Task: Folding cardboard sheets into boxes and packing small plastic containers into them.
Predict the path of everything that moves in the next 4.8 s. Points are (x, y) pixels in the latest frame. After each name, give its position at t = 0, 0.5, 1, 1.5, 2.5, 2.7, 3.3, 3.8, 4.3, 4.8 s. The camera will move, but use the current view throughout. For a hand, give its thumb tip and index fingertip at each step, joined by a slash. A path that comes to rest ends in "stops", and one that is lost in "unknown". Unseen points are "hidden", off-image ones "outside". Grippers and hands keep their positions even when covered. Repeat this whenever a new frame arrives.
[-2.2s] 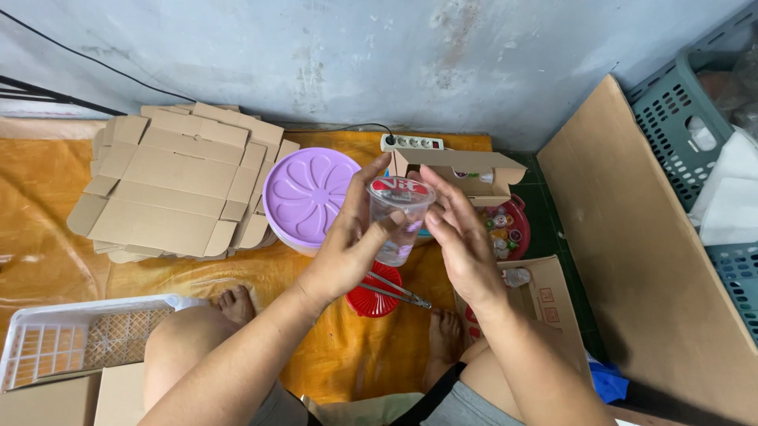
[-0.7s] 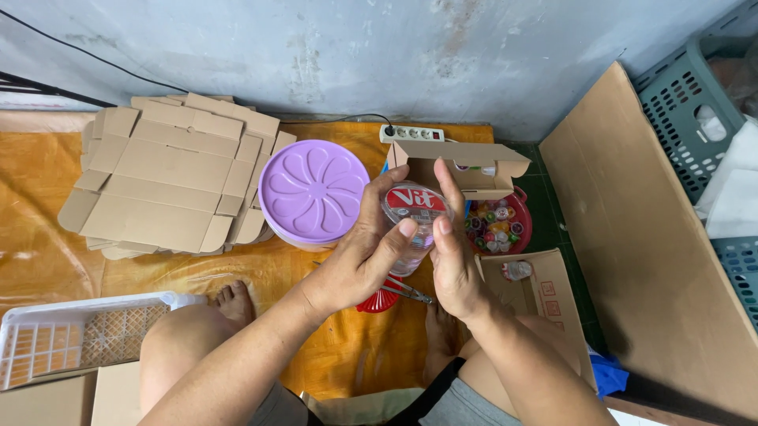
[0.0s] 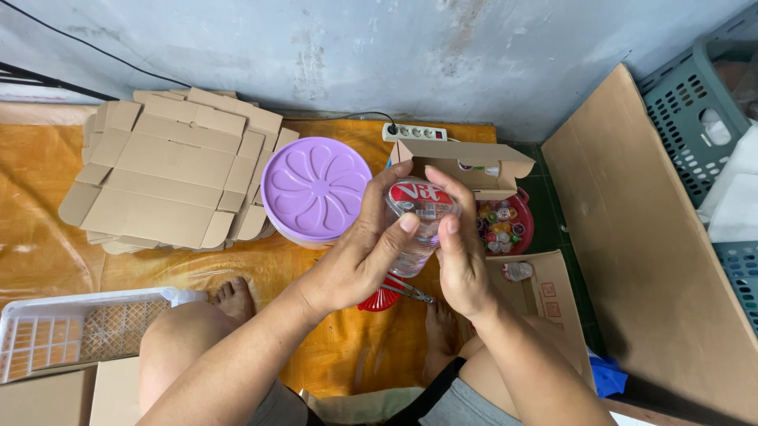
clear plastic water cup with red Vit seal: (416, 222) (414, 217) (415, 220) (418, 218) (418, 220) (417, 220) (415, 216) (404, 205) (424, 216) (424, 218)
left hand: (412, 221)/(411, 166) (410, 198)/(417, 172) (410, 198)/(420, 175) (412, 197)/(422, 177) (414, 201)/(422, 183) (413, 199)/(422, 181) (430, 217)/(400, 144) (412, 200)/(391, 146) (437, 230)/(418, 157) (440, 248)/(414, 163)
right hand: (457, 216)/(440, 164) (439, 205)/(430, 173) (443, 201)/(435, 184) (433, 205)/(437, 181) (445, 204)/(441, 183) (442, 204)/(438, 185) (446, 198)/(440, 182) (428, 199)/(423, 180) (427, 211)/(421, 184) (430, 212)/(425, 198)

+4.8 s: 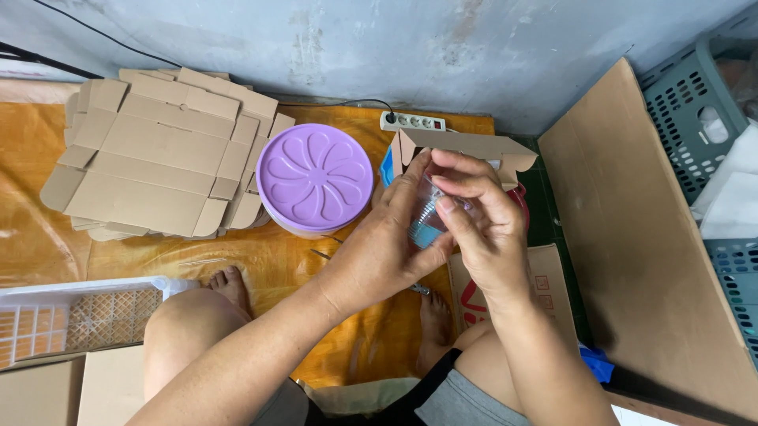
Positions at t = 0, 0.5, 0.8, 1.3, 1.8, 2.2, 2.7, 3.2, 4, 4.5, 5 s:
left hand: (448, 243)/(425, 154) (450, 250)/(428, 161) (432, 207)/(429, 157) (415, 182)/(419, 143) (427, 183)/(430, 161) (427, 182)/(430, 163) (427, 182)/(431, 162) (430, 194)/(431, 166) (420, 185)/(436, 164) stops
right hand: (440, 206)/(435, 191) (440, 201)/(441, 191) (439, 199)/(437, 179) (448, 195)/(452, 163) (449, 192)/(458, 166) (460, 189)/(458, 166) (463, 186)/(456, 172) (460, 188)/(454, 176) (453, 194)/(458, 174) (457, 192)/(459, 175) (465, 189)/(459, 171)

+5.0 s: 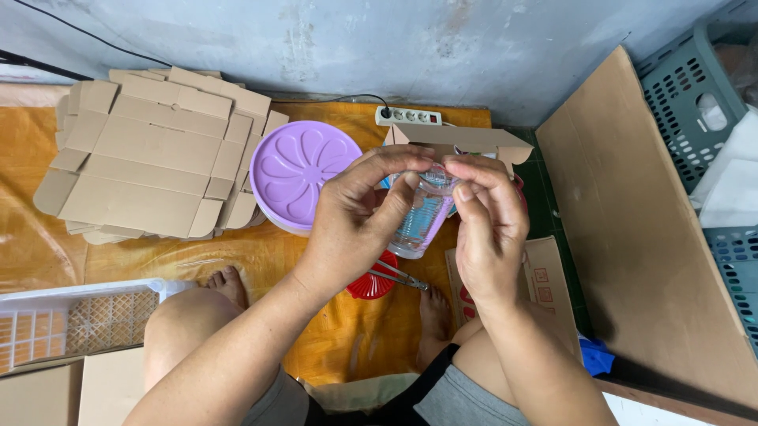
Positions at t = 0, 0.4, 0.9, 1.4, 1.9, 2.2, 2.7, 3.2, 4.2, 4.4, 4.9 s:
clear plastic water cup with red Vit seal: (420, 209) (417, 207) (418, 207) (415, 207) (412, 193) (416, 198) (422, 200) (421, 200) (432, 204) stops
left hand: (414, 177)/(431, 160) (409, 181)/(420, 158) (420, 189)/(423, 161) (422, 187)/(423, 158) (431, 202)/(406, 134) (444, 219)/(417, 145) (443, 221)/(414, 147) (445, 223)/(416, 149) (429, 191)/(426, 164) stops
right hand: (458, 183)/(452, 165) (456, 181)/(454, 171) (443, 187)/(454, 166) (447, 185)/(451, 170) (454, 183)/(455, 170) (442, 190)/(434, 156) (444, 188)/(431, 162) (447, 186)/(438, 171) (457, 190)/(450, 149) (457, 191)/(449, 153) (451, 191)/(452, 159)

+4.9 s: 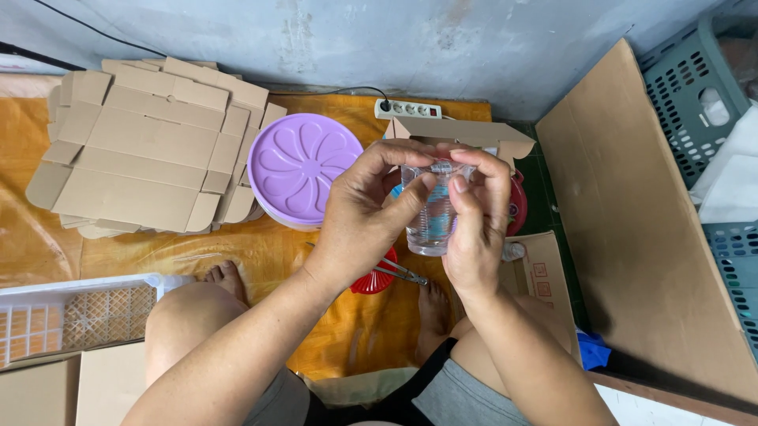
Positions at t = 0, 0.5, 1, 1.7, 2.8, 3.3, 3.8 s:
clear plastic water cup with red Vit seal: (432, 205) (433, 207) (432, 208) (433, 211) (431, 203) (418, 186) (424, 194)
left hand: (430, 189)/(429, 166) (429, 188)/(428, 167) (432, 193)/(427, 163) (432, 188)/(436, 164) (444, 205)/(431, 140) (438, 189)/(411, 131) (445, 212)/(412, 141)
right hand: (455, 189)/(456, 156) (462, 188)/(455, 156) (461, 186)/(458, 160) (466, 185)/(464, 167) (467, 181)/(463, 163) (461, 183)/(451, 161) (438, 188)/(439, 164)

